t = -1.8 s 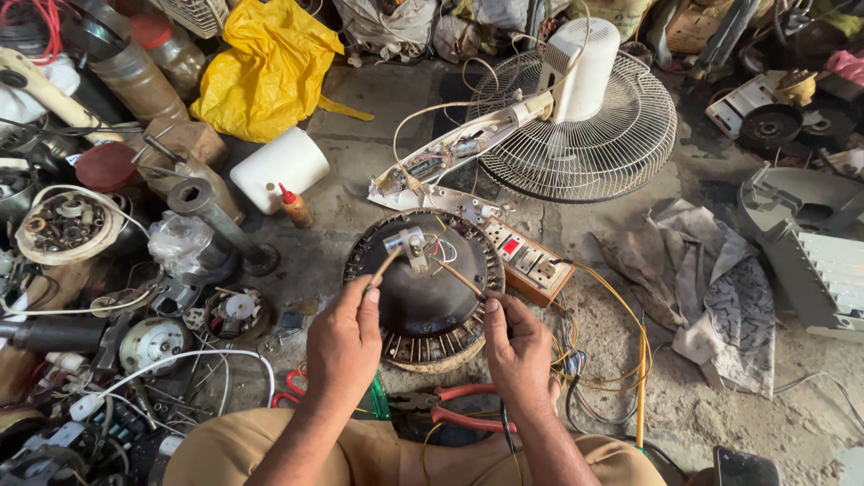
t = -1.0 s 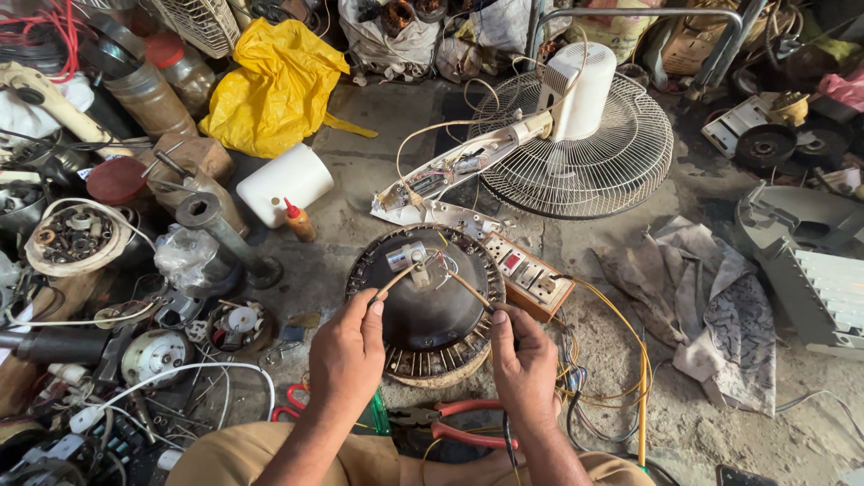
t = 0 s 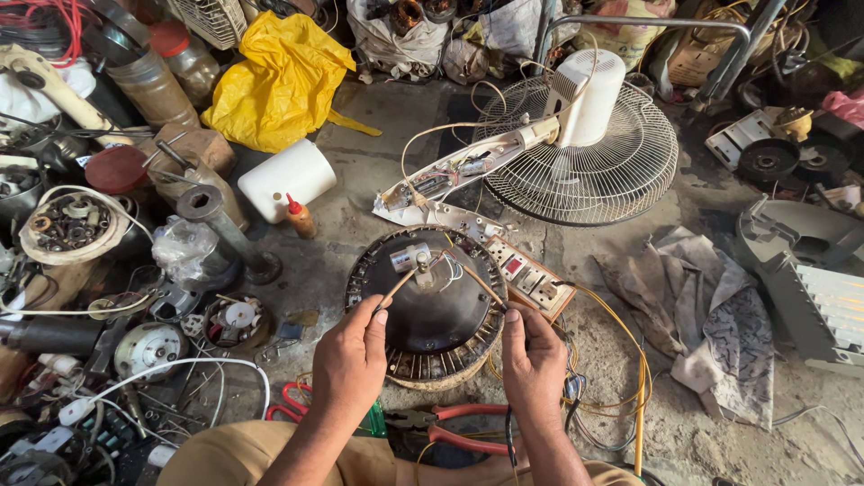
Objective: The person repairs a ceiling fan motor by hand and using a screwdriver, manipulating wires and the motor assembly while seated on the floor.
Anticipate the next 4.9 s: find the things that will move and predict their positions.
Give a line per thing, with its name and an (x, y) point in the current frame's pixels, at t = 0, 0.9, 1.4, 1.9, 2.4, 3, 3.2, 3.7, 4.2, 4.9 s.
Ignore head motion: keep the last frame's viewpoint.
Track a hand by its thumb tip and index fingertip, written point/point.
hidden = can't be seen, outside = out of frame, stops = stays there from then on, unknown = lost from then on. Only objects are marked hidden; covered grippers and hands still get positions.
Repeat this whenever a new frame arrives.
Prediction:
test probe with black cable: (505, 306) (492, 308) (491, 306) (492, 307) (493, 309) stops
right hand: (511, 314)/(504, 309) (502, 317)/(495, 312) (501, 317)/(495, 313) (502, 316)/(495, 314) (501, 318)/(495, 314) (494, 328)/(493, 315) stops

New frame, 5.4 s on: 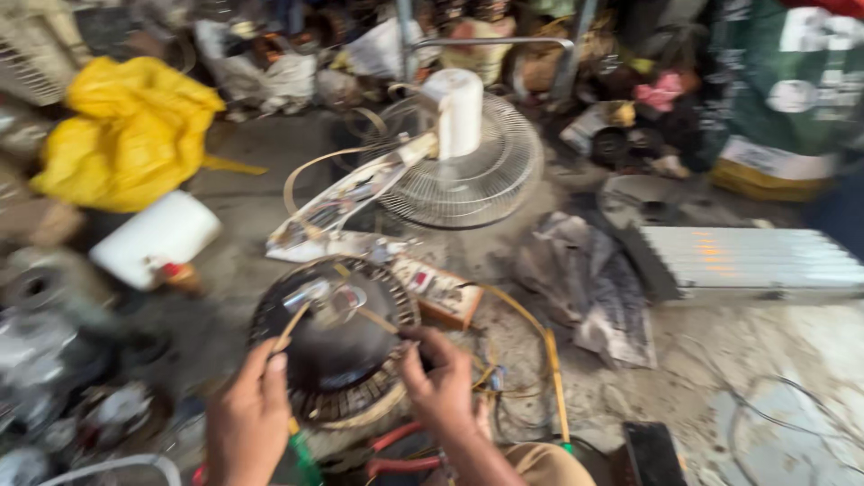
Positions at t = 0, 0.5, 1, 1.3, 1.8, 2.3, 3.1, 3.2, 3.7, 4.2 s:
test probe with yellow wire: (283, 339) (285, 339) (283, 339) (284, 342) (293, 353) (279, 384) (307, 353) (291, 347) (288, 343) (287, 341)
test probe with black cable: (400, 333) (396, 334) (395, 334) (395, 335) (397, 332) (295, 396) (372, 391) (402, 364) (372, 370) (373, 368)
left hand: (279, 360)/(274, 343) (282, 359)/(277, 344) (280, 358)/(274, 343) (281, 361)/(276, 345) (296, 375)/(296, 361) (291, 401)/(307, 392) (305, 370)/(316, 360) (284, 359)/(286, 346) stops
right hand: (405, 345)/(400, 336) (403, 346)/(402, 336) (402, 346)/(399, 336) (402, 346)/(399, 335) (403, 346)/(404, 332) (329, 432)/(323, 418) (370, 398)/(362, 408) (404, 386)/(395, 391) (369, 403)/(373, 413) (372, 400)/(374, 409)

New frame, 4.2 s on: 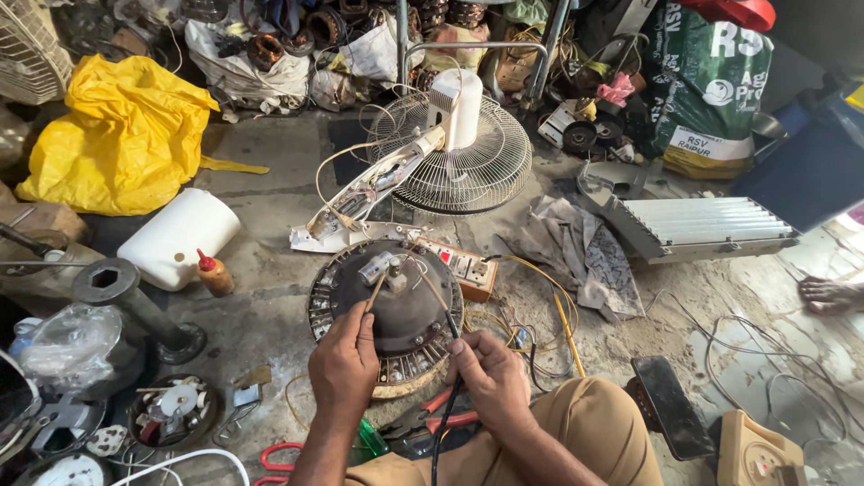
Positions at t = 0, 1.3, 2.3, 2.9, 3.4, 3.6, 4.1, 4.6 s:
test probe with yellow wire: (369, 304) (310, 326) (304, 335) stops
test probe with black cable: (450, 320) (454, 316) (452, 321) (452, 321) (454, 320) (454, 321) (463, 301) (446, 284)
left hand: (368, 317)/(363, 304) (312, 330)/(310, 326) (308, 334)/(305, 329) stops
right hand: (456, 345)/(454, 356) (464, 342)/(457, 348) (462, 349)/(457, 353) (464, 350)/(458, 356) (464, 351)/(458, 357) (466, 350)/(460, 353) (470, 329)/(465, 335) (454, 310)/(449, 316)

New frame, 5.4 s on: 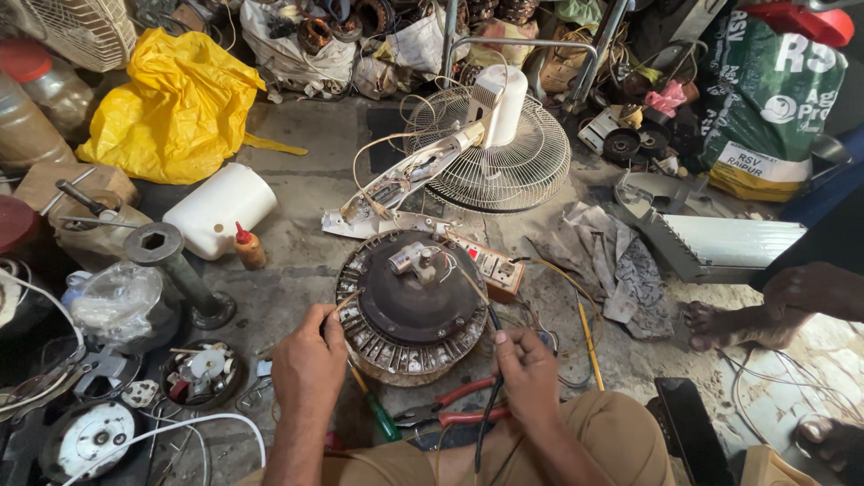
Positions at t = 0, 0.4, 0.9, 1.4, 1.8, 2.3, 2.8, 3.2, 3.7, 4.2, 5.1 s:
black ceiling fan motor: (413, 298) (413, 298) (413, 298) (413, 298) (413, 298) (413, 298) (413, 298) (413, 298) (413, 298) (413, 298) (413, 317)
test probe with yellow wire: (337, 308) (338, 308) (338, 307) (315, 304) (356, 346) (299, 321) (290, 327) hidden hidden hidden hidden
test probe with black cable: (491, 313) (489, 314) (480, 319) (506, 327) (368, 364) (299, 329) (289, 338) (299, 321) stops
small electrical plug: (509, 265) (509, 265) (509, 265) (509, 265) (509, 265) (516, 271) (523, 264) (530, 286) stops
capacitor with metal bracket: (412, 259) (412, 259) (412, 259) (412, 259) (412, 259) (412, 259) (412, 259) (412, 259) (412, 259) (412, 259) (412, 284)
left hand: (336, 313)/(334, 311) (337, 313)/(335, 312) (336, 312)/(335, 311) (312, 310)/(317, 320) (368, 356)/(365, 358) (298, 326)/(292, 329) (292, 329)/(285, 332) (307, 339)/(271, 318) (334, 355)/(326, 334) (362, 386)/(364, 373) (431, 306)/(418, 259)
right hand: (500, 340)/(496, 344) (496, 343)/(491, 344) (491, 345)/(486, 347) (515, 352)/(509, 356) (406, 396)/(416, 377) (515, 283)/(515, 264) (517, 266)/(526, 256) (518, 330)/(517, 317) (462, 472)/(449, 447) outside outside

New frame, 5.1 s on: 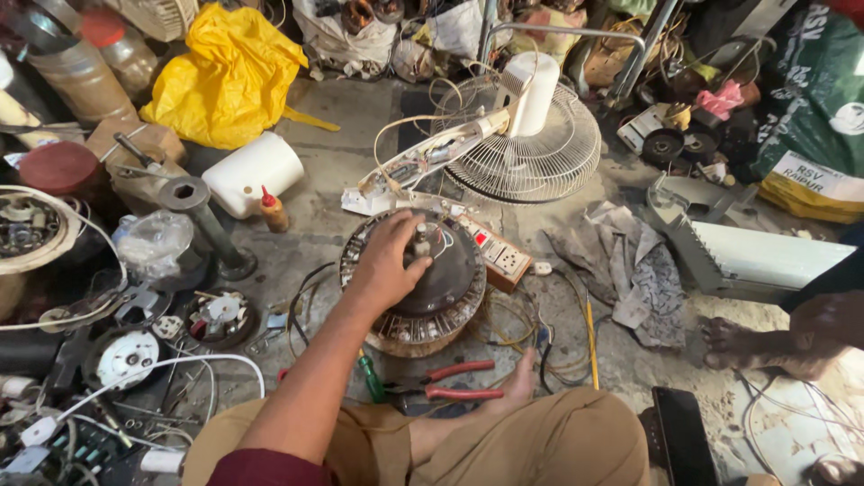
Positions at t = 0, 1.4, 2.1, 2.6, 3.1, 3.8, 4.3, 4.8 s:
left hand: (430, 260)/(421, 213) (441, 251)/(418, 220) stops
right hand: (431, 452)/(437, 457) (450, 281)/(446, 264) (449, 277)/(440, 268) (449, 277)/(446, 278) (452, 266)/(456, 266) (444, 279)/(448, 270) (455, 272)/(448, 271) (447, 276)/(451, 265)

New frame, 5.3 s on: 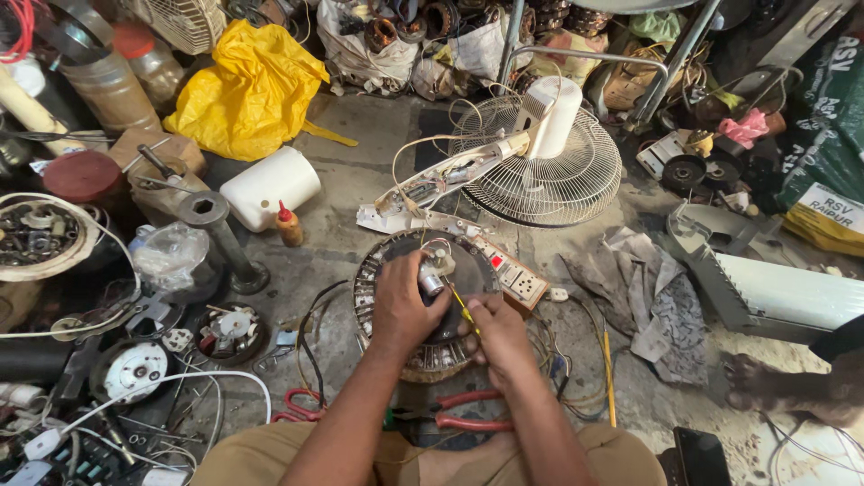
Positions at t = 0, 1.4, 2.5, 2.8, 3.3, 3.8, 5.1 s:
capacitor with metal bracket: (432, 271) (418, 371) (307, 301) (286, 287) stops
small yellow tester screwdriver: (466, 312) (467, 364) hidden hidden (432, 380) (432, 380) hidden
green-handled screwdriver: hidden hidden (374, 396) (384, 410) (571, 297) (530, 262) (492, 259)
left hand: (449, 288)/(426, 251) (426, 388)/(427, 358) (321, 284)/(311, 264) (385, 279)/(365, 265) (379, 274)/(376, 260) (379, 268)/(374, 255) (429, 305)/(419, 281)
right hand: (474, 306)/(466, 304) (436, 376)/(447, 348) (376, 433)/(371, 418) (379, 430)/(378, 393) (565, 310)/(575, 287) (535, 275)/(552, 233) (509, 219)/(498, 254)

